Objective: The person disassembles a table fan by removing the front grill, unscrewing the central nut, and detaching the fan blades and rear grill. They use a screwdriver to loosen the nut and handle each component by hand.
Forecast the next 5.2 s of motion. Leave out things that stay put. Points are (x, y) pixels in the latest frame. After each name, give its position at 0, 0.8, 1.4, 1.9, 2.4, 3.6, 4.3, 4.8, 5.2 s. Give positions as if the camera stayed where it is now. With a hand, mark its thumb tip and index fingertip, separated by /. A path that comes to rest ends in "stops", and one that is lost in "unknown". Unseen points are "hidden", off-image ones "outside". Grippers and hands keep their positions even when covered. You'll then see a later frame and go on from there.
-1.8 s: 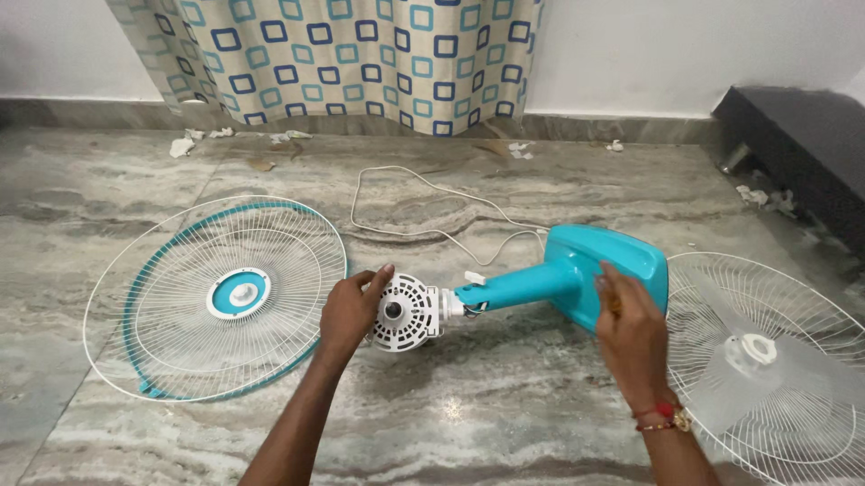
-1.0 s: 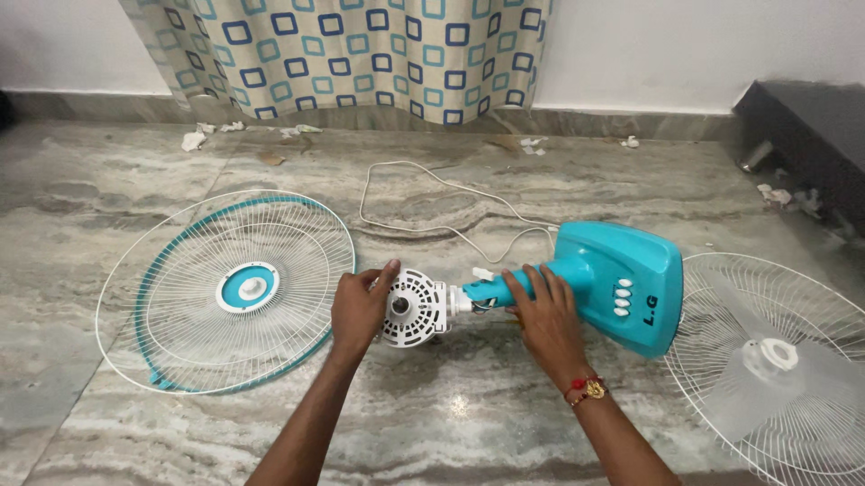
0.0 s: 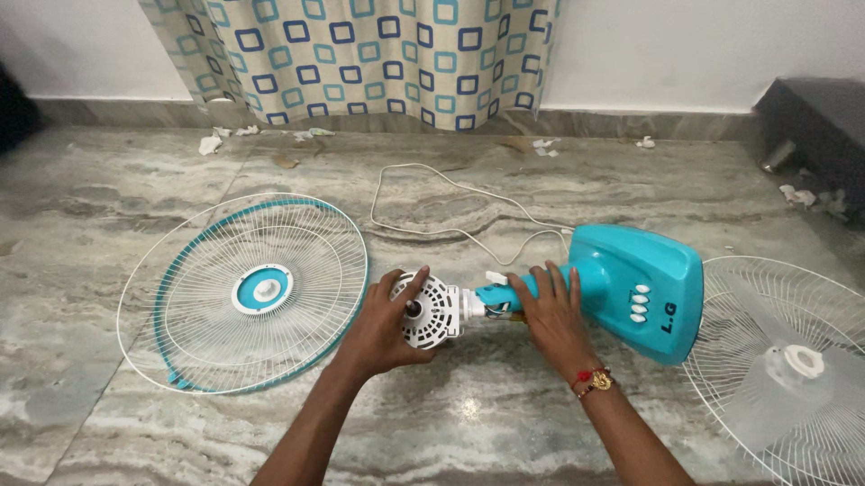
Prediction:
teal table fan body with white motor: (558, 286) (566, 300) (569, 305) (569, 307) (570, 309) (571, 322) (577, 325) (572, 315) (569, 315)
yellow-handled screwdriver: (518, 317) (524, 323) (530, 326) (532, 327) hidden (511, 341) (537, 346) (539, 338) (534, 364)
left hand: (433, 355)/(426, 268) (430, 352)/(421, 267) (434, 345)/(413, 270) (438, 343)/(412, 279) (435, 345)/(411, 276) (437, 355)/(410, 279) (438, 373)/(406, 283) (455, 382)/(409, 295) (455, 384)/(406, 292)
right hand: (529, 307)/(513, 273) (539, 316)/(511, 283) (525, 326)/(514, 288) (523, 324)/(512, 293) (514, 329)/(511, 296) (526, 335)/(514, 308) (549, 348)/(525, 306) (555, 339)/(532, 291) (526, 355)/(518, 318)

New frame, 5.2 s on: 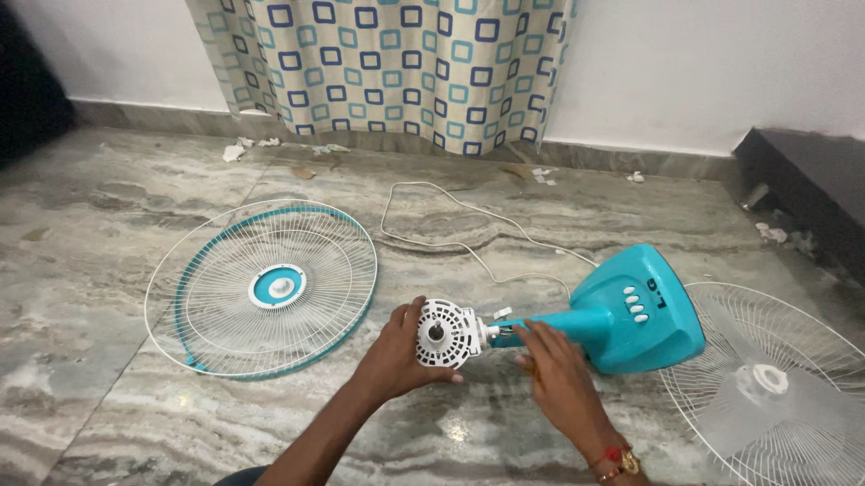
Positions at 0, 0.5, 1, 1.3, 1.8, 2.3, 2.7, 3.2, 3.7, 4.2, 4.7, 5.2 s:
teal table fan body with white motor: (565, 327) (564, 322) (558, 320) (563, 322) (571, 321) (567, 318) (560, 315) (562, 312) stops
yellow-handled screwdriver: (531, 370) (530, 384) (532, 382) (528, 387) (527, 388) (552, 370) (529, 306) (516, 331) (516, 337) (524, 327) (501, 332) (503, 332)
left hand: (459, 384)/(417, 298) (445, 381)/(416, 297) (447, 384)/(418, 302) (454, 387)/(425, 300) (456, 385)/(429, 302) (456, 375)/(430, 292) (456, 373)/(433, 293) (458, 377)/(438, 287) (455, 374)/(438, 288) (454, 367)/(444, 286) stops
right hand: (524, 361)/(518, 328) (515, 374)/(511, 326) (526, 374)/(518, 322) (518, 377)/(525, 327) (522, 381)/(527, 328) (537, 356)/(539, 331) (531, 320)/(537, 307) (518, 345)/(520, 325) (516, 340)/(517, 330) (518, 326)/(522, 318) (498, 339)/(500, 323) (502, 340)/(503, 324)

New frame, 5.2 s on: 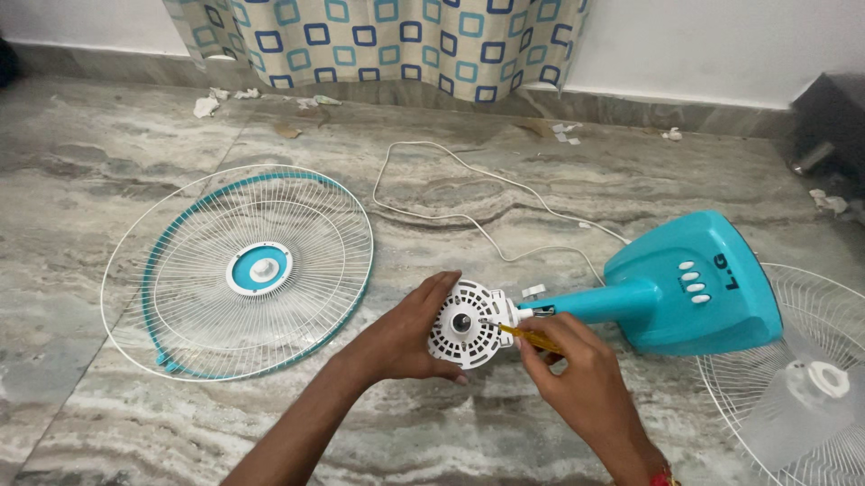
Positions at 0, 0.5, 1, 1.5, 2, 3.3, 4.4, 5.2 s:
yellow-handled screwdriver: (523, 335) (520, 338) (495, 332) (484, 324) (490, 324) (499, 327) (506, 325) (494, 323)
left hand: (464, 390)/(457, 271) (465, 378)/(457, 271) (460, 388)/(456, 277) (460, 388)/(454, 276) (455, 396)/(454, 275) (456, 393)/(449, 276) (456, 387)/(448, 276) (444, 386)/(453, 281)
right hand: (522, 345)/(523, 325) (514, 351)/(515, 330) (507, 342)/(499, 326) (488, 323)/(521, 328) (494, 323)/(523, 321) (490, 329)/(519, 359) (498, 332)/(521, 334) (497, 330)/(513, 321)

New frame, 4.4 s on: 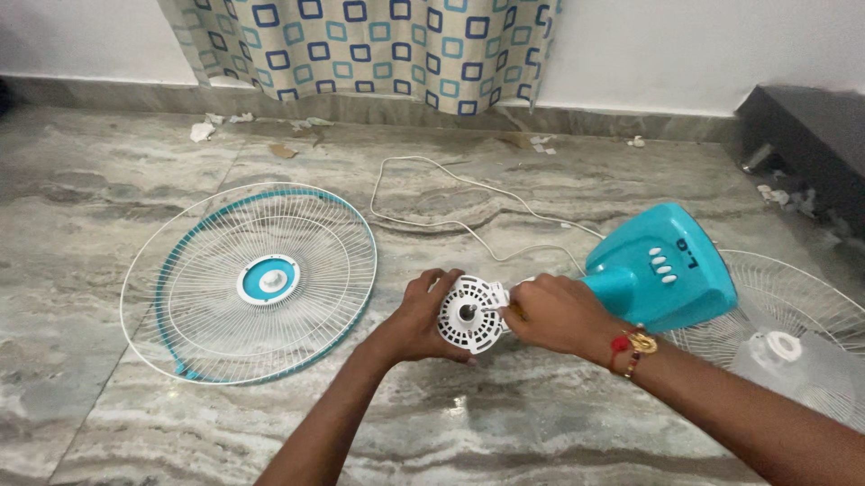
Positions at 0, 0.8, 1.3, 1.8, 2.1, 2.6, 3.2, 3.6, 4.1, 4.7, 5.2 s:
yellow-handled screwdriver: (511, 308) (501, 307) (490, 306) (503, 307) (511, 309) (516, 309) (498, 312) (486, 310) (504, 305) (495, 308) (507, 311)

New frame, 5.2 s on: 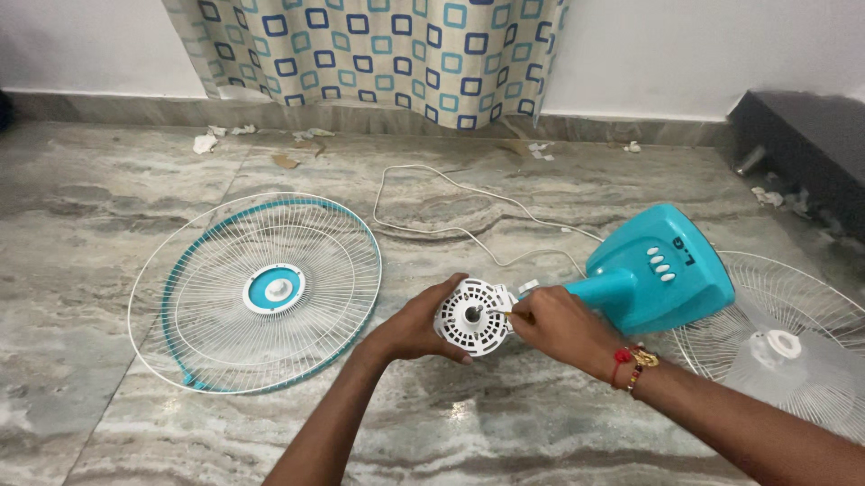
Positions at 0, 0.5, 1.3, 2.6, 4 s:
right hand: (513, 318)/(526, 322) (512, 317)/(523, 320) (515, 309)/(515, 304) (509, 310)/(516, 306) (514, 315)/(518, 311)

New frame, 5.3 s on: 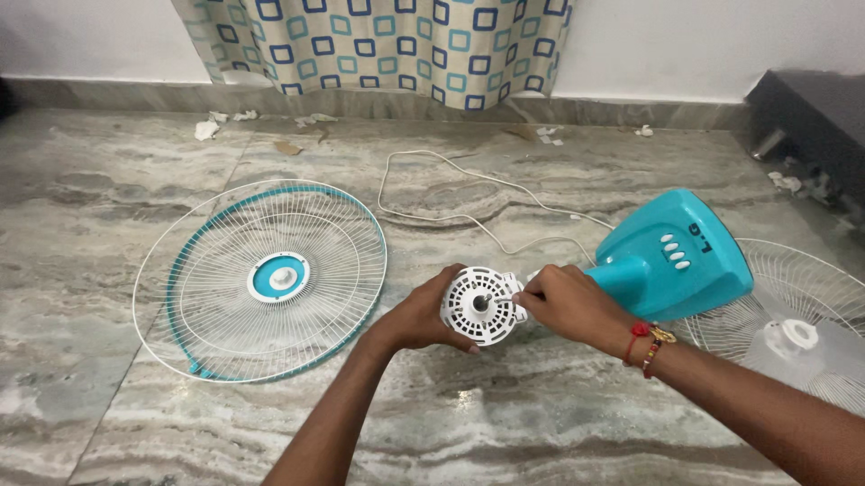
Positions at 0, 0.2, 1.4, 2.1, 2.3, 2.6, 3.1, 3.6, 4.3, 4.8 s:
yellow-handled screwdriver: (516, 297) (519, 298) (525, 289) (522, 302) (522, 300) (514, 300) (512, 297) (487, 295) (496, 294) (511, 296)
right hand: (514, 296)/(535, 308) (514, 297)/(538, 309) (530, 300)/(534, 289) (524, 307)/(528, 304) (523, 305)/(529, 304) (522, 302)/(529, 304) (521, 303)/(528, 306) (516, 307)/(526, 305) (524, 303)/(532, 300) (524, 297)/(538, 301)

